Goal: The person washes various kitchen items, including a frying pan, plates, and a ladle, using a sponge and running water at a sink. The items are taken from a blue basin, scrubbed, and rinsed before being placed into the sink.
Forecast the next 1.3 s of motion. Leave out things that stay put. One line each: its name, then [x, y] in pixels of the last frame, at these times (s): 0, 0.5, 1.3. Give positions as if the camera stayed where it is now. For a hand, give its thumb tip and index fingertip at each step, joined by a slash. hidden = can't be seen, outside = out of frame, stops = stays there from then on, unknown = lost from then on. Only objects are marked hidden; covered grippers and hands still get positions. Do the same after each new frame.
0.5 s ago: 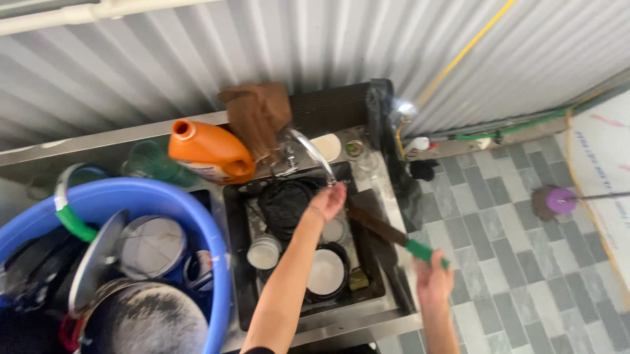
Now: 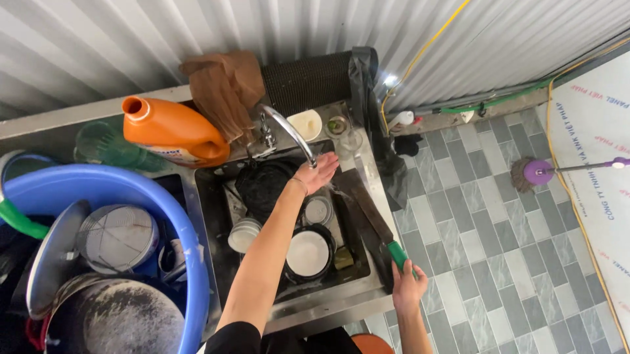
left hand: [326, 155]/[331, 156] [324, 163]/[330, 163] [276, 257]/[276, 255]
right hand: [409, 261]/[414, 264] [397, 259]/[411, 255] [336, 265]/[338, 264]

